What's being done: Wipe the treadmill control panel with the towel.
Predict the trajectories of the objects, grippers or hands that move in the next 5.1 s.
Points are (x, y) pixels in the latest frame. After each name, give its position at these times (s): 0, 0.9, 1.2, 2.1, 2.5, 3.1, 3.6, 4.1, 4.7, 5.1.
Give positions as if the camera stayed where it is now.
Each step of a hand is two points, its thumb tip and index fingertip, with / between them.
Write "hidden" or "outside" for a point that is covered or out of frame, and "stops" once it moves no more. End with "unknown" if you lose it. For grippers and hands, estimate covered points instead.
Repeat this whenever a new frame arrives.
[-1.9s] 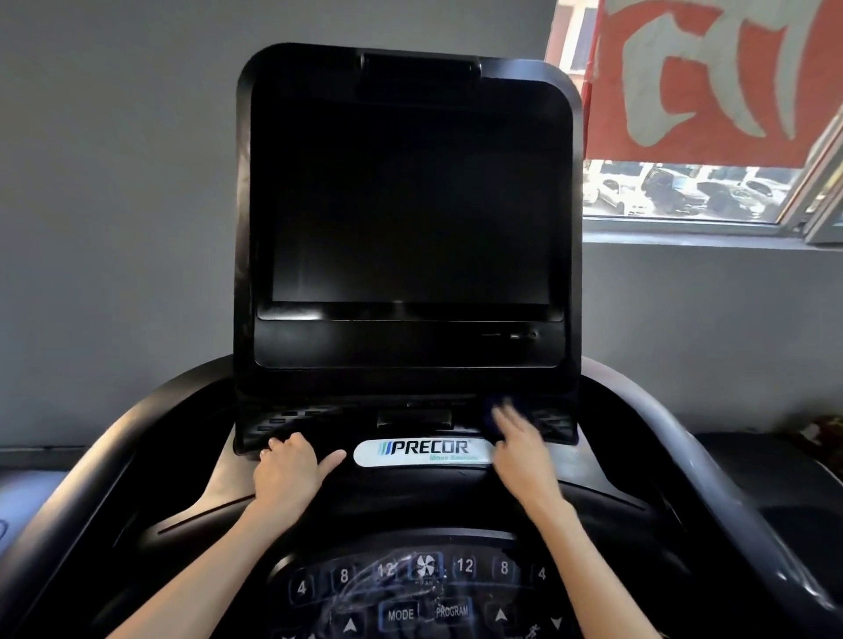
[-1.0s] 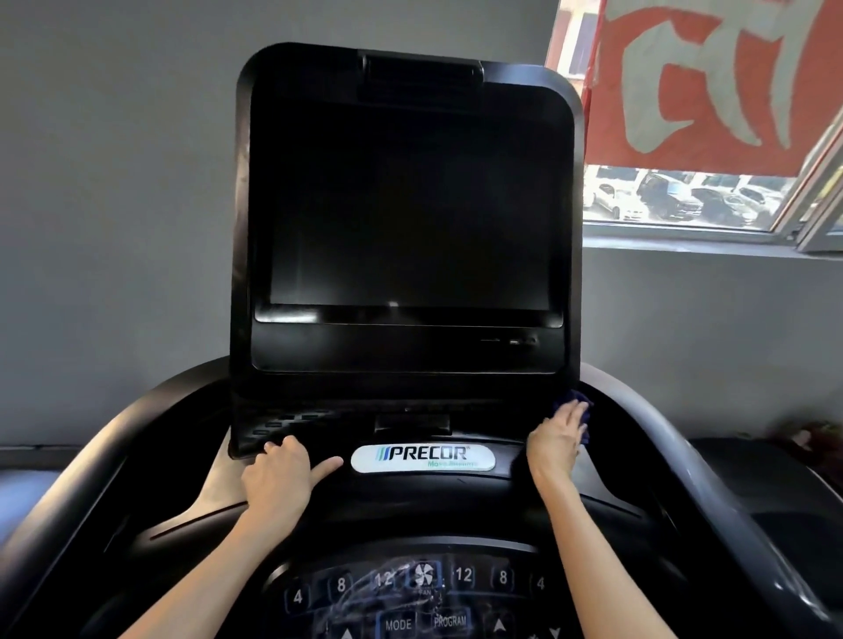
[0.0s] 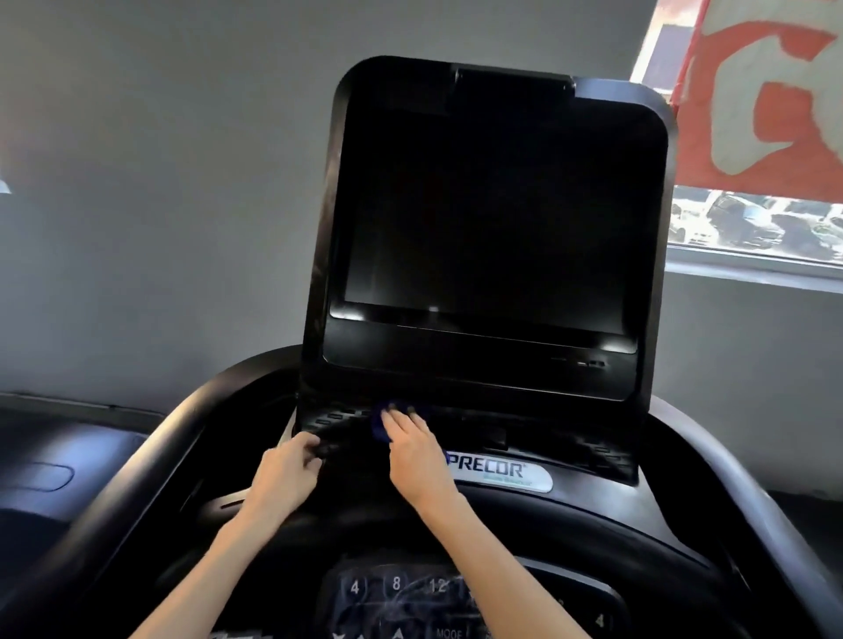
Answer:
dark blue towel: (385, 420) (295, 434) (317, 444) (413, 548) (488, 577) (431, 534) outside outside (330, 576) (547, 553)
left hand: (313, 456)/(315, 436) (255, 522)/(252, 481) (272, 546)/(242, 481) (307, 622)/(326, 545) (292, 621)/(327, 542) (243, 628)/(304, 552) (170, 629)/(219, 555) outside/(237, 576) (262, 630)/(292, 568) (326, 635)/(344, 559)
right hand: (397, 445)/(385, 407) (301, 460)/(282, 432) (338, 469)/(314, 442) outside/(394, 546) outside/(476, 567) (431, 566)/(423, 516) outside outside outside/(303, 601) (546, 579)/(556, 554)

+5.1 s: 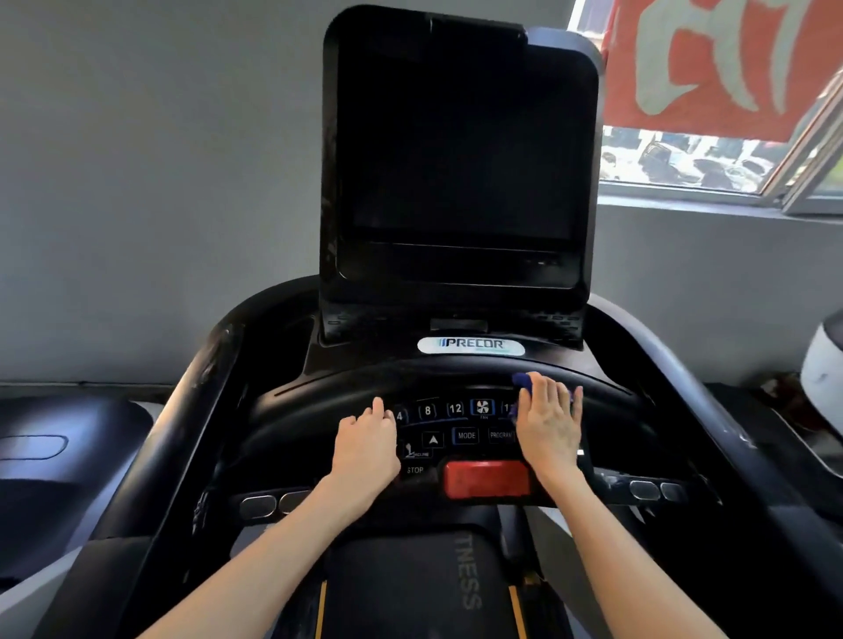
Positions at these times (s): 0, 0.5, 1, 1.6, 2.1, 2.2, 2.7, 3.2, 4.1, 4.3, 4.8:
dark blue towel: (524, 382) (435, 383) (574, 435) (568, 434) (505, 400) (546, 407) (402, 392) (491, 377) (387, 459) (394, 491) (426, 474)
left hand: (386, 440)/(387, 400) (377, 436)/(390, 400) (384, 444)/(390, 398) (383, 452)/(390, 401) (375, 450)/(390, 403) (374, 449)/(392, 402) (343, 429)/(365, 400) (308, 440)/(334, 420) (310, 455)/(331, 423) (314, 455)/(337, 425) (354, 466)/(359, 416)
right hand: (525, 396)/(530, 383) (439, 380)/(440, 374) (557, 441)/(596, 441) (560, 474)/(566, 435) (514, 456)/(504, 404) (528, 443)/(541, 407) (385, 406)/(391, 386) (487, 371)/(491, 379) (394, 507)/(356, 480) (416, 529)/(381, 508) (444, 496)/(423, 473)

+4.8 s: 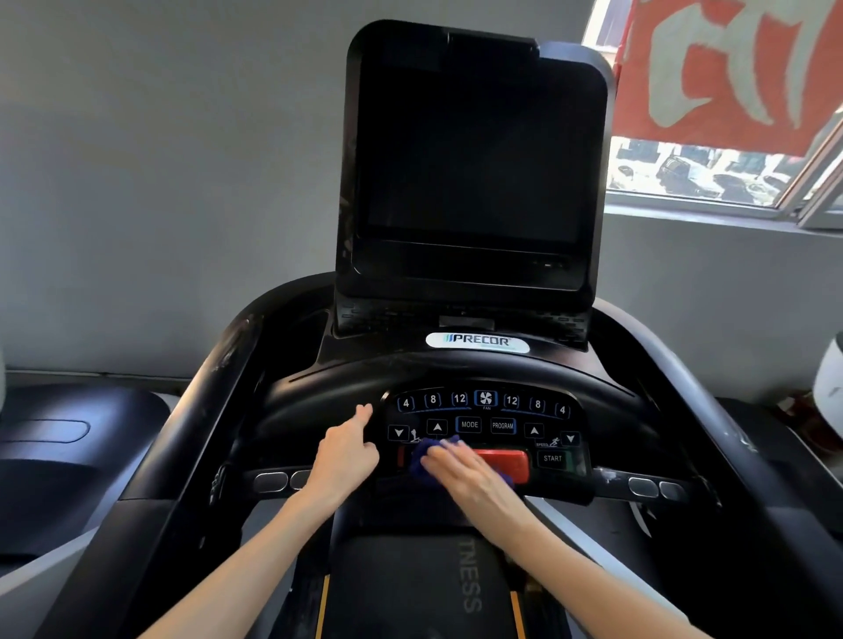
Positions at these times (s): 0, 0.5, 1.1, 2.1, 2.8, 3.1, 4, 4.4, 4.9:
dark blue towel: (429, 458) (461, 443) (525, 444) (384, 400) (382, 387) (421, 383) (527, 369) (442, 337) (488, 351)
left hand: (362, 447)/(368, 402) (382, 452)/(379, 416) (374, 453)/(380, 417) (334, 439)/(351, 404) (335, 430)/(355, 399) (383, 398)/(388, 379) (391, 389)/(389, 379) (394, 390)/(391, 380) (395, 393)/(394, 385)
right hand: (445, 480)/(427, 458) (481, 467)/(463, 442) (546, 472)/(532, 437) (375, 436)/(361, 416) (372, 382)/(385, 395) (530, 365)/(533, 385) (544, 346)/(545, 361) (401, 350)/(415, 323) (473, 347)/(477, 323)

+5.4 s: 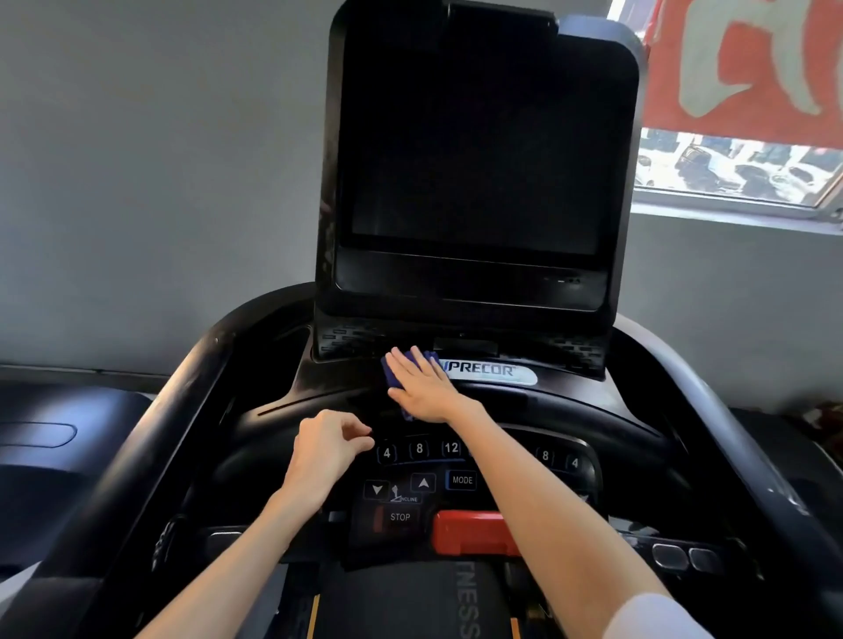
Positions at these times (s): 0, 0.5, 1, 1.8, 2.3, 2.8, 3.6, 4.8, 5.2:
dark blue towel: (406, 369) (589, 392) (586, 382) (611, 369) (596, 334) (606, 303) (607, 300) (679, 375) (640, 334)
left hand: (372, 438)/(372, 429) (473, 386)/(489, 380) (512, 368)/(523, 364) (552, 355)/(541, 357) (549, 399)/(562, 383) (547, 388)/(552, 378) (545, 390)/(554, 377) (549, 351)/(537, 352) (547, 354)/(539, 355)
right hand: (390, 388)/(390, 350) (575, 402)/(578, 373) (580, 387)/(573, 376) (616, 375)/(617, 364) (601, 334)/(589, 328) (595, 303)/(593, 292) (589, 312)/(582, 292) (648, 375)/(697, 364) (622, 347)/(646, 318)

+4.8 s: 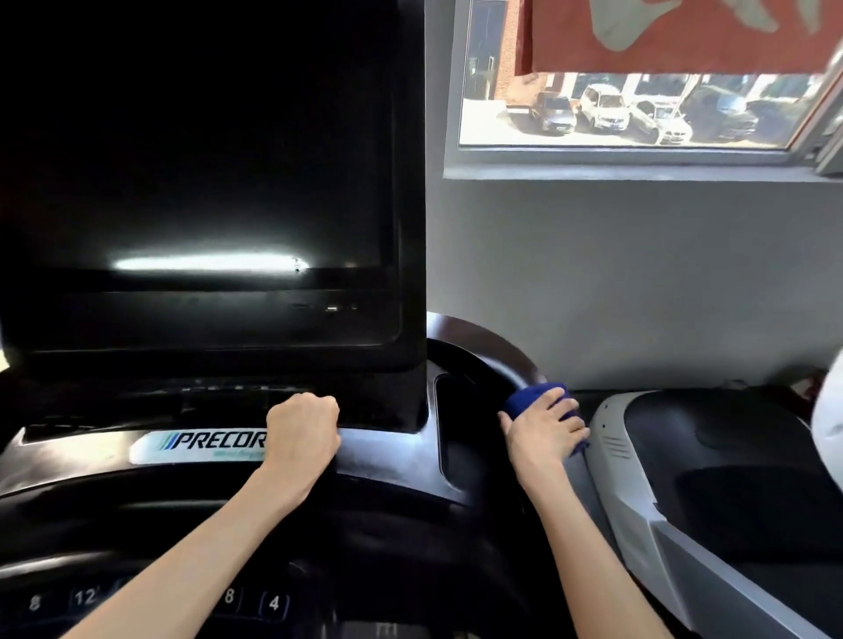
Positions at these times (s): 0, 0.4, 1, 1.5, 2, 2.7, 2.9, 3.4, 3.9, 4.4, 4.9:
dark blue towel: (540, 408) (497, 354) (521, 382) (545, 434) (539, 417) (442, 326) (443, 326) (446, 353) (419, 487) (277, 442) (279, 439)
left hand: (328, 405)/(321, 405) (326, 410)/(326, 408) (322, 414)/(321, 414) (347, 434)/(331, 450) (371, 428)/(316, 398) (360, 409)/(328, 425) (362, 411)/(329, 433) (327, 421)/(323, 404) (259, 439)/(290, 404) (142, 462)/(184, 421) (192, 465)/(232, 422)
right hand: (500, 411)/(564, 392) (470, 374)/(509, 331) (484, 395)/(541, 361) (512, 454)/(578, 417) (507, 442)/(563, 395) (416, 351)/(426, 300) (422, 347)/(439, 300) (438, 375)/(424, 332) (405, 497)/(395, 451) (252, 462)/(268, 414) (248, 463)/(259, 413)

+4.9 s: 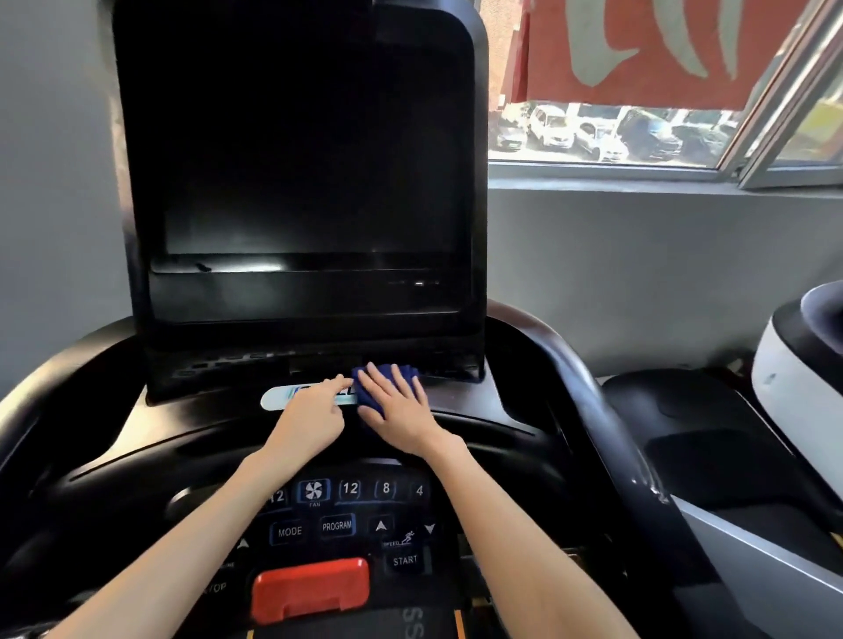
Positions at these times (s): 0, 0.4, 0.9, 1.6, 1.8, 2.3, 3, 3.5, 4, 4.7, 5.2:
dark blue towel: (383, 386) (485, 412) (513, 419) (572, 365) (566, 376) (516, 317) (562, 370) (593, 422) (578, 390) (656, 489) (621, 461)
left hand: (329, 403)/(349, 372) (334, 415)/(362, 377) (408, 412)/(406, 368) (474, 436)/(449, 365) (473, 436)/(449, 365) (474, 436)/(450, 362) (476, 440)/(452, 367) (472, 447)/(449, 367) (466, 453)/(447, 373) stops
right hand: (364, 404)/(363, 368) (488, 411)/(480, 399) (495, 423)/(498, 397) (589, 346)/(578, 346) (549, 365)/(574, 357) (500, 336)/(522, 300) (545, 359)/(582, 345) (565, 450)/(624, 418) (557, 411)/(606, 376) (636, 459)/(639, 485) (591, 469)/(662, 446)

